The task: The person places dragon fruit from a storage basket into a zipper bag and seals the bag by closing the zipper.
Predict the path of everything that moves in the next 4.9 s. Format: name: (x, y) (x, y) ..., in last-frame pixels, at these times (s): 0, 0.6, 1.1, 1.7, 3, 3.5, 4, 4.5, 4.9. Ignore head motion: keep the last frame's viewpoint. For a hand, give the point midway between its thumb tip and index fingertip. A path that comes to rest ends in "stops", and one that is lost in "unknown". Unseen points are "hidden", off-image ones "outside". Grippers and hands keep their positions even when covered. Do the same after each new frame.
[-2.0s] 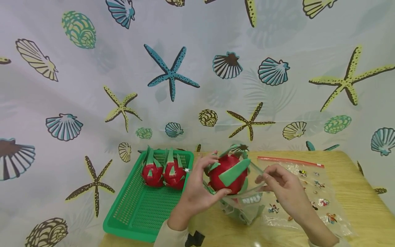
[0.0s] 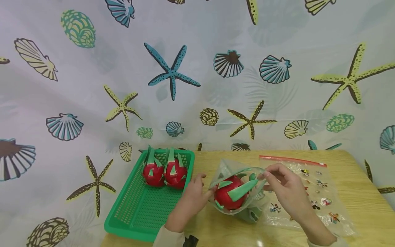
zipper bag with green monster print: (241, 194) (242, 192) (240, 192) (234, 191) (230, 188) (232, 187) (234, 185) (234, 186) (235, 189)
left hand: (213, 178) (213, 191) (206, 181) (200, 169) (197, 165) (204, 164) (210, 165) (215, 166) (220, 167)
right hand: (262, 171) (265, 168) (267, 168) (275, 162) (277, 156) (280, 156) (274, 151) (251, 154) (233, 162)

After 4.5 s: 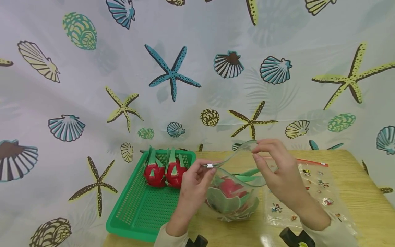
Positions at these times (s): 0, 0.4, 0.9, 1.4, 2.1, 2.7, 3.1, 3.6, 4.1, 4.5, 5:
zipper bag with green monster print: (235, 185) (237, 187) (235, 189) (235, 191) (234, 192) (235, 191) (234, 189) (234, 189) (231, 189) (230, 189) (228, 188)
left hand: (216, 165) (221, 166) (224, 167) (222, 167) (221, 169) (219, 167) (214, 165) (207, 163) (201, 162) (196, 163) (191, 163)
right hand: (252, 153) (234, 160) (219, 165) (217, 166) (220, 166) (219, 165) (225, 164) (233, 162) (244, 161) (250, 160) (260, 159)

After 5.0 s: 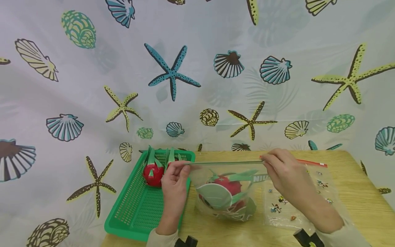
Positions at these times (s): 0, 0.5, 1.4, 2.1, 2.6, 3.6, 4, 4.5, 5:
red dragon fruit with green leaves: (225, 188) (225, 188) (222, 180) (225, 178) (223, 174) (227, 167) (227, 168) (227, 167) (225, 163)
zipper bag with green monster print: (228, 189) (227, 189) (229, 184) (232, 182) (228, 179) (233, 178) (233, 180) (233, 180) (230, 177)
left hand: (191, 163) (188, 162) (211, 177) (217, 179) (214, 177) (217, 168) (219, 172) (238, 189) (238, 183)
right hand: (260, 160) (272, 159) (268, 159) (241, 190) (239, 191) (240, 181) (240, 189) (245, 195) (245, 188)

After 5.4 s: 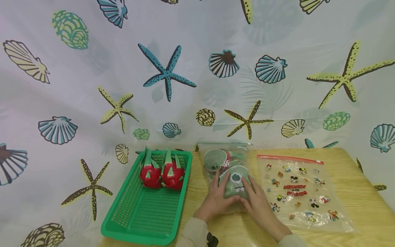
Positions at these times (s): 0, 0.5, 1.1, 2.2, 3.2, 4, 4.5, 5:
Mickey bag with red zipper: (298, 191) (298, 191) (298, 191) (298, 192) (299, 204) (296, 187) (299, 180) (302, 168)
left hand: (233, 180) (231, 176) (240, 178) (268, 205) (272, 204) (258, 191) (254, 184) (249, 178)
right hand: (241, 185) (251, 183) (273, 183) (320, 193) (328, 197) (327, 181) (331, 180) (338, 175)

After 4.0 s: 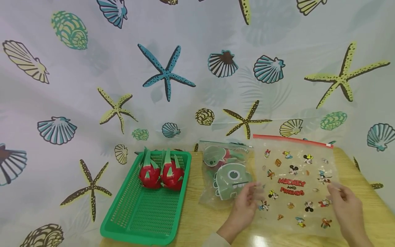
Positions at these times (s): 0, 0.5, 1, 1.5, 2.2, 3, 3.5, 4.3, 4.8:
Mickey bag with red zipper: (294, 185) (298, 179) (300, 166) (299, 160) (258, 184) (268, 196) (273, 199) (270, 200) (257, 193)
left hand: (257, 190) (253, 183) (248, 177) (251, 178) (241, 173) (244, 187) (247, 188) (236, 184) (227, 180)
right hand: (325, 180) (329, 178) (335, 173) (316, 179) (272, 205) (244, 198) (242, 190) (256, 194) (265, 183)

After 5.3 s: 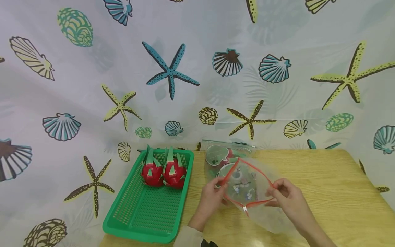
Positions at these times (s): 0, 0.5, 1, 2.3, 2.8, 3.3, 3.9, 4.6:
Mickey bag with red zipper: (258, 194) (256, 194) (257, 195) (261, 197) (262, 198) (264, 199) stops
red dragon fruit with green leaves: (174, 174) (174, 174) (174, 174) (174, 174) (176, 175) (176, 177) (174, 171) (178, 166)
left hand: (227, 179) (221, 178) (216, 175) (175, 160) (175, 164) (176, 163) (174, 158) (175, 154)
right hand: (267, 184) (265, 183) (257, 182) (258, 184) stops

